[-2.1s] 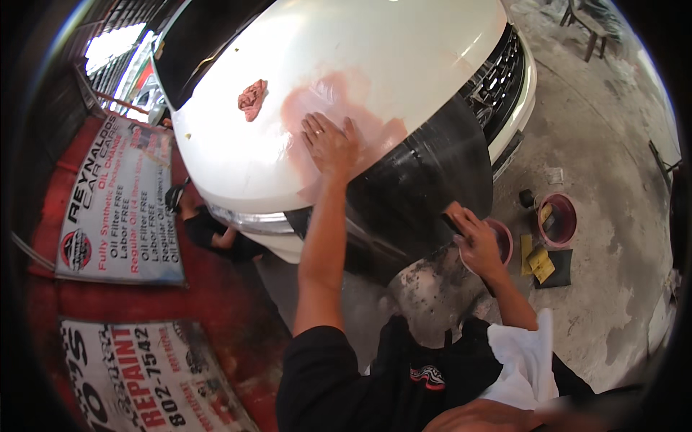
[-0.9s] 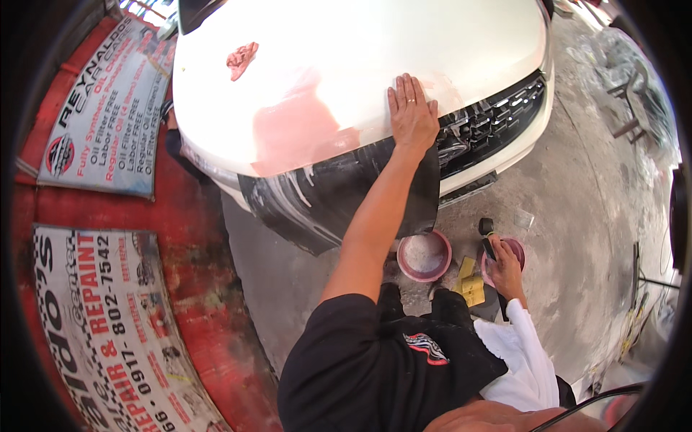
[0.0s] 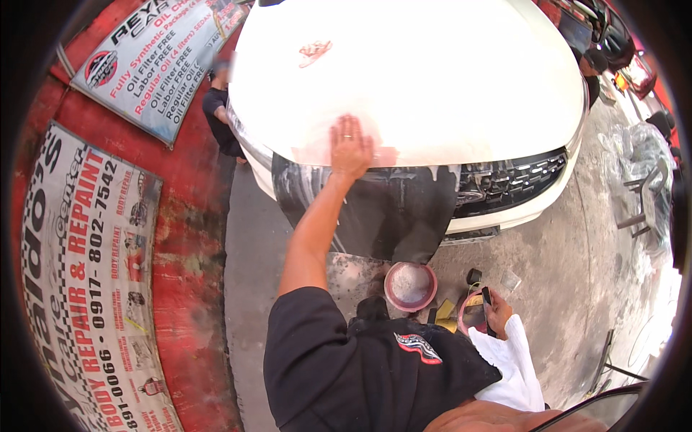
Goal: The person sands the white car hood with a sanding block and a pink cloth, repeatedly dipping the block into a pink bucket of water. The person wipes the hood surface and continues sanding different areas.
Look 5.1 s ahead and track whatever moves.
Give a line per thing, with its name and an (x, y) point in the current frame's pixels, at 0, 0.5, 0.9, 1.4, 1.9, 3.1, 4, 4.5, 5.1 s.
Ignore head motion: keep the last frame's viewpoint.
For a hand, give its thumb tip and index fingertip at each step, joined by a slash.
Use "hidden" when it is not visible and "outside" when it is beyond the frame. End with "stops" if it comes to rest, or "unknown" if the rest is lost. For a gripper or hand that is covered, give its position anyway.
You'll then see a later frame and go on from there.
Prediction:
pink cloth: (315, 52) (315, 52) (315, 52) (315, 52) (315, 52) (347, 56) (398, 223) (405, 290) (403, 294)
long orange sanding block: (487, 296) (485, 334) (484, 331) (484, 328) hidden hidden (468, 356) (445, 346) (454, 333)
left hand: (366, 137)/(349, 118) (378, 75)/(345, 58) (383, 69)/(357, 54) (325, 135)/(301, 117) (363, 93)/(334, 78) (351, 61)/(338, 61) (390, 241)/(381, 230) (398, 298)/(402, 293) (403, 282)/(407, 277)
right hand: (487, 305)/(490, 290) (490, 351)/(496, 340) (483, 358)/(491, 348) (487, 347)/(496, 336) (465, 388)/(475, 383) (436, 412)/(446, 410) (460, 364)/(469, 352) (441, 359)/(447, 347) (442, 337)/(450, 333)

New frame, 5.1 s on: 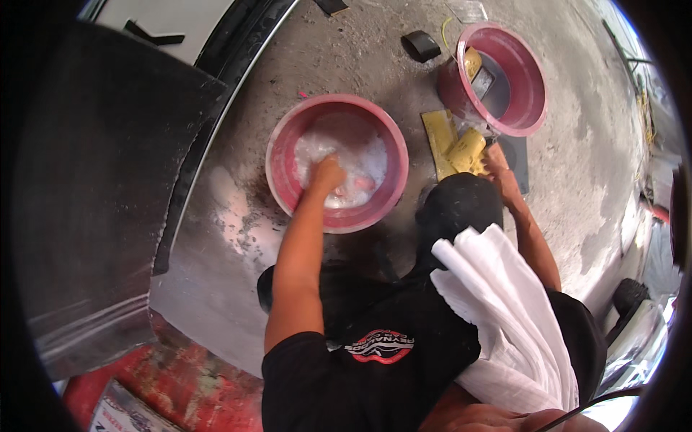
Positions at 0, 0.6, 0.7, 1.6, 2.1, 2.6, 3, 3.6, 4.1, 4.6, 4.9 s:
long orange sanding block: (493, 154) (503, 170) stops
small black sandpaper piece: hidden hidden hidden (316, 160) (312, 158) (300, 159) (318, 168) (323, 177) (335, 169) hidden hidden
black sandpaper sheet with yellow back: (471, 63) (471, 63) (471, 63) (455, 70) (470, 98) (469, 87) (468, 93) (475, 86) (518, 76) (488, 92) (373, 139)
small brown sanding block: hidden hidden hidden hidden hidden hidden hidden hidden (309, 151) (344, 148) (324, 134)
left hand: (335, 170)/(333, 158) (328, 178)/(326, 169) (334, 177)/(332, 166) (314, 162)/(298, 145) (318, 164)/(306, 152) (290, 169)/(276, 160) (303, 172)/(296, 158) (308, 182)/(311, 167) (326, 147)/(320, 140) (361, 141)/(355, 123) (340, 120)/(325, 113)
right hand: (482, 177)/(484, 159) (468, 184)/(469, 172) (461, 185)/(461, 171) (481, 75)/(477, 68) (477, 83)/(470, 79) (477, 71)/(476, 65) (470, 61)/(473, 65) (483, 67)/(479, 59) (537, 70)/(537, 63) (518, 80)/(518, 69) (414, 140)/(405, 129)

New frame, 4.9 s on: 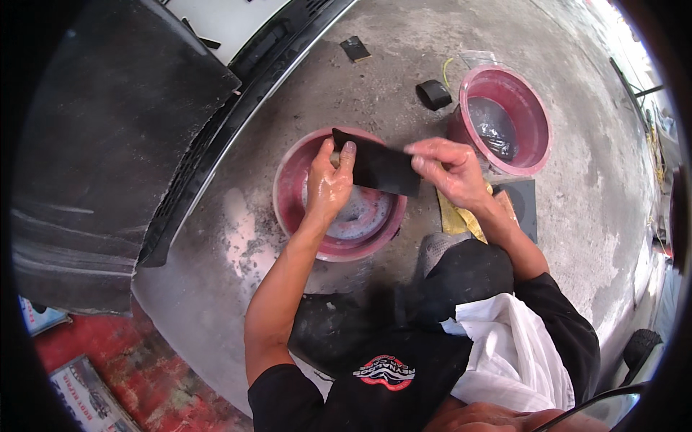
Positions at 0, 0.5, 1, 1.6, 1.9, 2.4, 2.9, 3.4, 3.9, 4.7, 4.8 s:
black sandpaper sheet with yellow back: (377, 164) (393, 214) (393, 219) (386, 217) (313, 168) (386, 155) (353, 143) (371, 173) (367, 159) (318, 158) (314, 158)
torn half of black sandpaper: hidden hidden hidden (442, 226) (510, 209) (528, 240) stops
small brown sanding block: (335, 159) (355, 177) hidden hidden hidden (345, 215) (326, 215) (354, 224) (346, 215) (333, 201) (335, 197)
left hand: (350, 145)/(339, 141) (381, 177)/(369, 148) (389, 180)/(385, 174) (375, 191)/(367, 190) (285, 169)/(288, 174) (346, 157)/(356, 160) (311, 161)/(323, 156) (366, 174)/(372, 169) (356, 172)/(359, 175) (291, 148)/(313, 143) (291, 149)/(308, 146)
right hand: (414, 164)/(406, 155) (381, 194)/(373, 151) (393, 181)/(391, 175) (406, 170)/(408, 162) (531, 179)/(533, 175) (431, 120)/(419, 132) (396, 110)/(388, 127) (369, 132)/(360, 142) (373, 139)/(364, 148) (337, 197)/(339, 145) (330, 218)/(344, 146)

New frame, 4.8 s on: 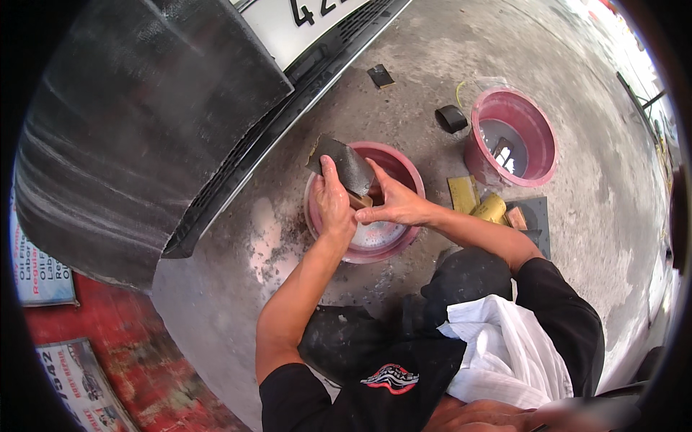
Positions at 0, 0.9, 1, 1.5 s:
black sandpaper sheet with yellow back: (344, 165) (368, 154) (371, 161) (363, 175)
small brown sanding block: (360, 201) (378, 163) (376, 167) (363, 173)
left hand: (325, 155)/(339, 156) (361, 171)/(356, 147) (347, 164)/(359, 149) (333, 166)/(367, 155)
right hand: (356, 217)/(369, 159) (380, 182)/(382, 149) (379, 188)/(377, 153) (367, 205)/(364, 170)

